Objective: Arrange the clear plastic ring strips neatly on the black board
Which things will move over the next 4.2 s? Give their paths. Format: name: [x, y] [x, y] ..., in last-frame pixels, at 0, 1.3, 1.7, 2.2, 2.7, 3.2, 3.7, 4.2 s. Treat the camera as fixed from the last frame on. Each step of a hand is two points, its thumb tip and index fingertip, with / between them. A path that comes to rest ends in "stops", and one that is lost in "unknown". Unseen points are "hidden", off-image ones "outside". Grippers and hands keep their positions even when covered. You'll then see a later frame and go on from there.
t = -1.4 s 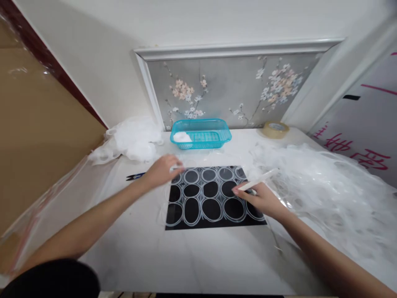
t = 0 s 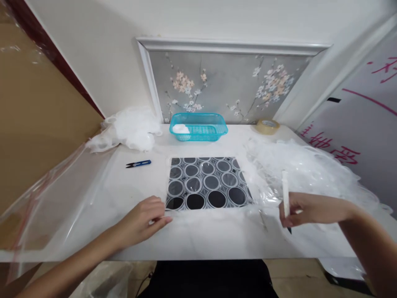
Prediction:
white flat craft knife: [286, 199] [196, 182] [192, 205] [216, 178] [216, 183] [204, 203] [233, 185] [232, 184]
left hand: [169, 218]/[156, 229] [169, 213]/[173, 207] [168, 213]/[175, 206] [172, 215]/[180, 206] [185, 215]/[194, 204] [184, 216]/[193, 201] [199, 215]/[208, 199] [204, 211]/[211, 197]
right hand: [286, 224]/[289, 231] [177, 193]/[176, 195] [177, 202]/[173, 204] [199, 178]/[197, 182] [196, 190]/[194, 192] [199, 190]/[194, 188] [214, 187]/[211, 188] [214, 185]/[211, 186]

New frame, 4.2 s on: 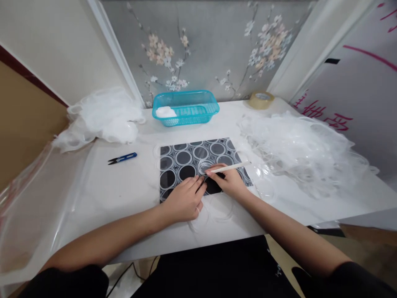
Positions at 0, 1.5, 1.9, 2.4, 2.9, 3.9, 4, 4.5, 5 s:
white flat craft knife: [227, 168] [235, 161] [237, 176] [268, 147] [259, 153] [305, 108] [306, 117] [263, 148] [260, 153]
clear plastic sheet of rings: [201, 174] [200, 170] [200, 172] [199, 169] [198, 167] [200, 165] [200, 165] [206, 162] [207, 162]
left hand: [200, 199]/[206, 184] [222, 189]/[221, 176] [221, 190]/[222, 177] [227, 187]/[223, 178] [230, 179]/[232, 167] [228, 183]/[230, 170] [227, 187]/[228, 174] [242, 190]/[238, 165] [243, 191]/[238, 165]
right hand: [208, 172]/[205, 173] [224, 163]/[222, 165] [224, 168]/[218, 167] [251, 144]/[244, 145] [242, 155]/[237, 156] [292, 119]/[292, 121] [294, 125]/[296, 125] [244, 154]/[240, 157] [240, 155]/[236, 156]

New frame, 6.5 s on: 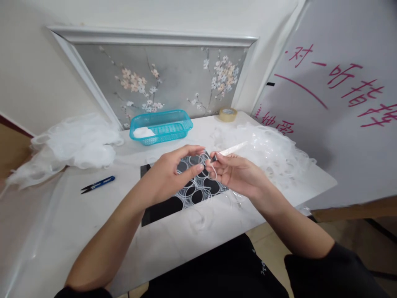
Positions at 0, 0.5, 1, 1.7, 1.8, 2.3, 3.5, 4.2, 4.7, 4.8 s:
white flat craft knife: [230, 151] [227, 162] [239, 152] [218, 168] [218, 167] hidden [205, 174] [203, 178] [238, 138] [238, 147]
clear plastic sheet of rings: [196, 186] [196, 186] [190, 178] [190, 178] [190, 179] [190, 179] [188, 183] stops
small bunch of thin plastic rings: [210, 166] [213, 176] [220, 163] hidden hidden hidden hidden hidden hidden hidden
left hand: [201, 165]/[204, 150] [201, 162]/[196, 174] [202, 191]/[204, 178] [200, 199]/[200, 183] [200, 198]/[199, 183] [199, 200]/[200, 184] [193, 214]/[188, 195] [193, 215]/[188, 196] [191, 216]/[188, 198] [189, 209]/[187, 193]
right hand: [216, 155]/[211, 157] [221, 166]/[218, 171] [226, 150]/[220, 155] [201, 174]/[200, 176] [201, 174]/[199, 176] unknown

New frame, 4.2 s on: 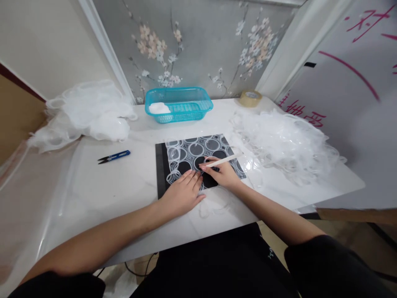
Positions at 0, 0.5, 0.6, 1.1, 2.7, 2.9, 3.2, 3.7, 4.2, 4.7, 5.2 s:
white flat craft knife: [220, 161] [268, 121] [265, 132] [253, 149] [239, 118] [223, 143] [196, 153] [180, 170] [180, 177] [179, 193] [191, 157]
clear plastic sheet of rings: [202, 164] [203, 166] [202, 165] [197, 166] [196, 172] stops
small bunch of thin plastic rings: hidden hidden hidden [237, 152] hidden [201, 155] [181, 167] [174, 173] [173, 173] [168, 176] [173, 172]
left hand: [206, 195]/[201, 177] [205, 197]/[202, 179] [205, 190]/[202, 175] [166, 166]/[156, 169] [175, 209]/[181, 192] [179, 207]/[176, 186] [191, 224]/[175, 193] [191, 224]/[174, 194] [191, 224]/[175, 194] [192, 225]/[178, 195] [186, 216]/[175, 194]
right hand: [203, 167]/[199, 167] [236, 125]/[233, 130] [240, 130]/[236, 135] [241, 140]/[238, 140] [213, 124]/[210, 129] [205, 145]/[205, 146] [176, 160]/[175, 162] [161, 185]/[159, 186] [162, 188]/[158, 190] [165, 190]/[160, 190] [168, 172]/[167, 169]

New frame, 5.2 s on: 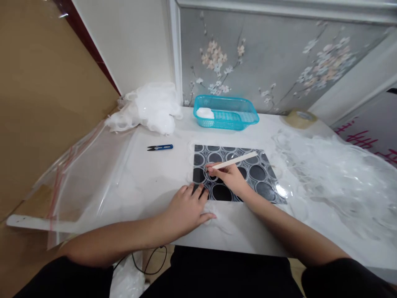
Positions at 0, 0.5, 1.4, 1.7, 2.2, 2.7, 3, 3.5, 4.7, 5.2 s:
white flat craft knife: [233, 161] [240, 159] [220, 170] [219, 169] [214, 182] [275, 137] [340, 119] [342, 129] [331, 140] [267, 138]
small bunch of thin plastic rings: [212, 171] [219, 167] hidden hidden hidden [239, 160] [290, 159] [308, 166] [277, 148] [214, 109]
left hand: [217, 216]/[207, 192] [199, 185]/[198, 181] [211, 217]/[200, 189] [213, 219]/[204, 189] [218, 231]/[208, 190] [219, 176]/[219, 158] [273, 147]/[282, 129] [275, 143]/[272, 148] [269, 150]/[267, 157] [219, 97]/[214, 105]
right hand: [208, 169]/[206, 167] [218, 165]/[215, 166] [201, 180]/[199, 181] [201, 180]/[199, 182] [208, 167]/[204, 170] [250, 144]/[249, 147] [302, 132]/[297, 140] [317, 140]/[310, 148] [329, 154]/[316, 158] [254, 137]/[250, 139]

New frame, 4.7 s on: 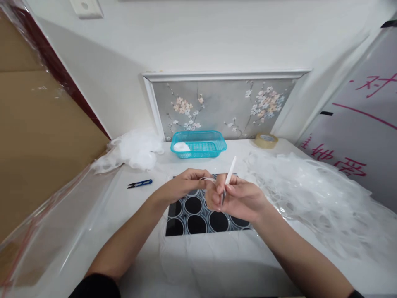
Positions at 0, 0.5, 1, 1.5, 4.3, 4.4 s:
white flat craft knife: [228, 178] [226, 169] [247, 176] [252, 181] [369, 259] [364, 260]
small bunch of thin plastic rings: [208, 184] [180, 150] [181, 136] [196, 143] hidden hidden
left hand: [212, 184]/[212, 190] [182, 141]/[181, 147] [184, 132]/[184, 137] [201, 144]/[198, 142] unknown
right hand: [227, 189]/[223, 192] [216, 169]/[215, 171] [235, 178]/[232, 180] [239, 180]/[235, 184] [308, 228]/[293, 218] [295, 227]/[283, 217]

